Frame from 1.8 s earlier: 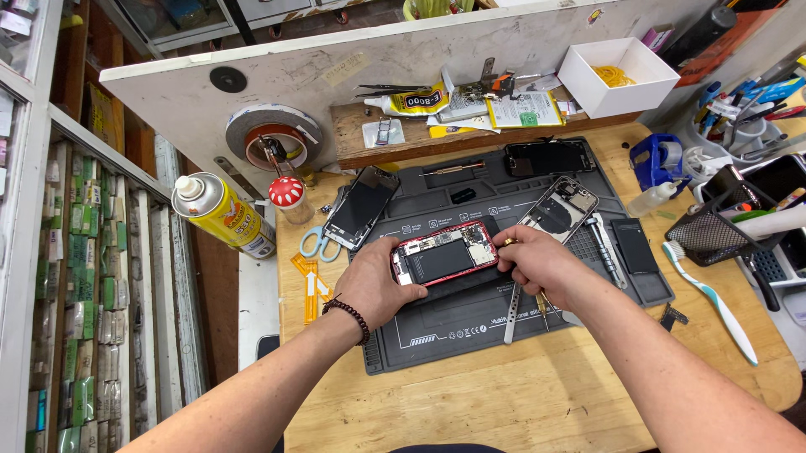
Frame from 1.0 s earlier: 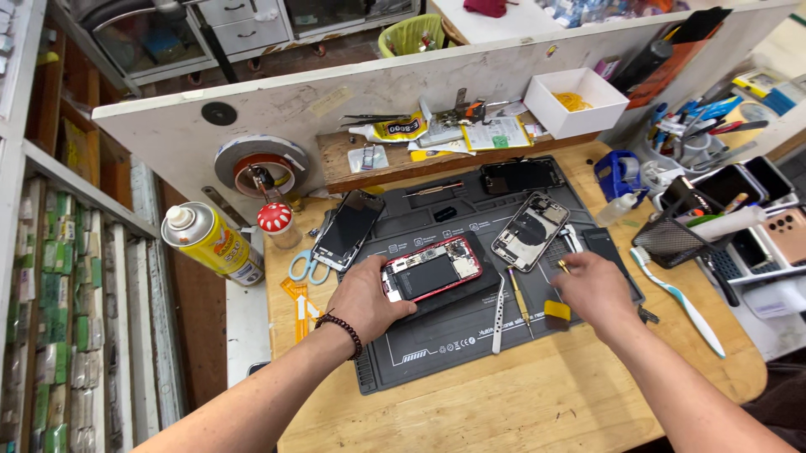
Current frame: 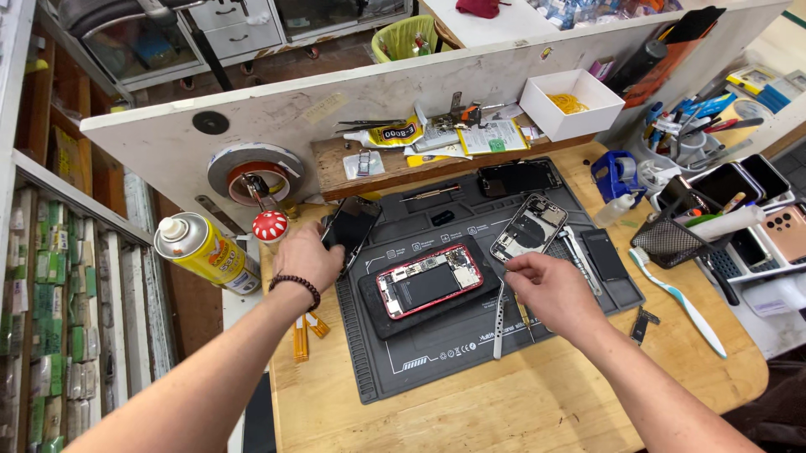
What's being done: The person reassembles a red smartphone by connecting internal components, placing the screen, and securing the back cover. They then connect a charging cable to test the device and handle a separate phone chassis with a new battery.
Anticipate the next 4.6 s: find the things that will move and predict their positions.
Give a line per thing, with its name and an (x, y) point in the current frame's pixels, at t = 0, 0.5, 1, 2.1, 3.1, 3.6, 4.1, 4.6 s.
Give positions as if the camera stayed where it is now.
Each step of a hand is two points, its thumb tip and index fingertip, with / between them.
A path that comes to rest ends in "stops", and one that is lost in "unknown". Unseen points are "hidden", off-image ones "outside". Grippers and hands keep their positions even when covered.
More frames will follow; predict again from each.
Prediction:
black phone screen panel: (351, 229) (352, 225) (353, 233) (403, 237) (396, 243) (393, 254) stops
left hand: (339, 248)/(319, 229) (347, 253)/(320, 238) (350, 259)/(322, 239) (379, 258)/(383, 249) (375, 265)/(379, 257) (371, 271)/(376, 262) (372, 272)/(378, 261) (368, 277)/(377, 265)
right hand: (509, 278)/(508, 268) (505, 283)/(502, 274) (507, 293)/(501, 285) (450, 218)/(456, 197) (409, 295)/(402, 273) (407, 304)/(396, 277) (416, 303)/(394, 279) (418, 304)/(391, 276)

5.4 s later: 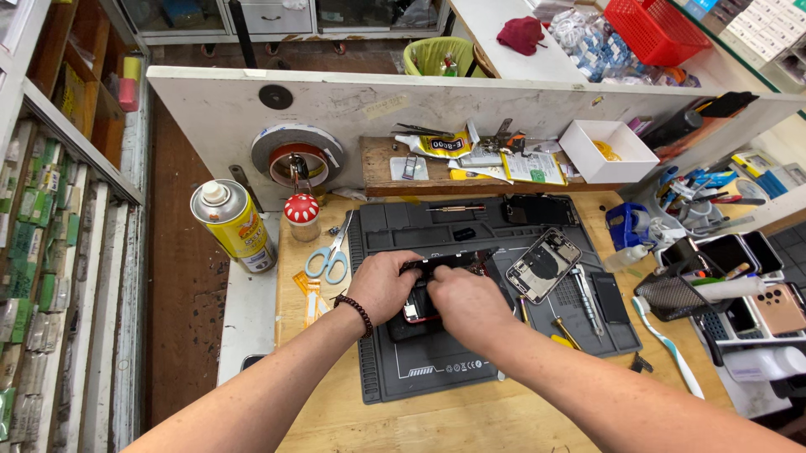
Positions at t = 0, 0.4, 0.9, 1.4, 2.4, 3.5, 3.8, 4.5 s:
right hand: (447, 301)/(438, 297) (453, 294)/(448, 279) (451, 301)/(434, 287) (452, 309)/(440, 285) (453, 313)/(435, 289) (448, 314)/(439, 287) (455, 307)/(449, 279) (455, 310)/(433, 290)

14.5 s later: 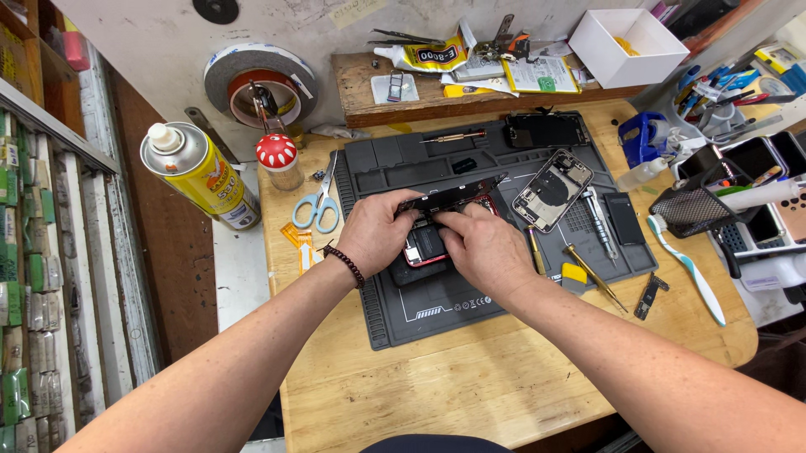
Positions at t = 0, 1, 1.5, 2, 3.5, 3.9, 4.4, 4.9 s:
red smartphone body: (431, 239) (431, 239) (431, 239) (431, 239) (431, 239) (431, 239) (449, 232) (446, 237)
black phone screen panel: (451, 195) (452, 191) (452, 192) (451, 190) (464, 191) (465, 195) (470, 198) (478, 214)
left hand: (416, 212)/(424, 198) (411, 208)/(420, 196) (417, 206)/(423, 194) (415, 203)/(423, 191) (428, 208)/(432, 195) (429, 213)/(434, 200) (438, 212)/(441, 196) (460, 219)/(451, 207)
right hand: (444, 234)/(436, 217) (443, 227)/(436, 225) (441, 244)/(440, 224) (444, 228)/(441, 214) (447, 251)/(460, 213) (482, 240)/(500, 212) (480, 249)/(500, 217) (479, 264)/(503, 231)

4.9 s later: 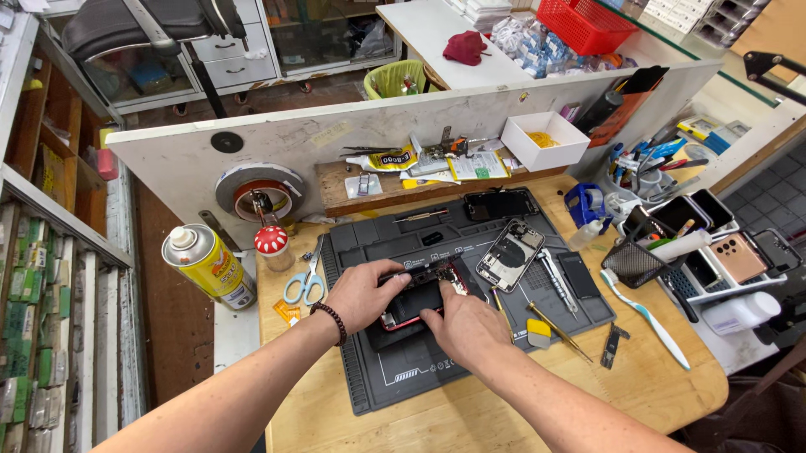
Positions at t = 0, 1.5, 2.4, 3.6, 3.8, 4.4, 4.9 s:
red smartphone body: (421, 301) (426, 282) (415, 283) (398, 277) (396, 282) (409, 269) (415, 289)
black phone screen panel: (422, 274) (435, 274) (427, 279) (399, 272) (398, 278) (409, 268) (414, 279)
left hand: (406, 279)/(402, 271) (428, 261)/(432, 252) (414, 238)/(468, 268) (388, 230)/(438, 266) (389, 237)/(438, 271) (404, 227)/(451, 261) (410, 245)/(451, 273)
right hand: (426, 315)/(447, 287) (481, 244)/(467, 220) (472, 259)/(463, 216) (444, 256)/(437, 208) (443, 260)/(438, 215) (453, 250)/(449, 206) (452, 265)/(450, 227)

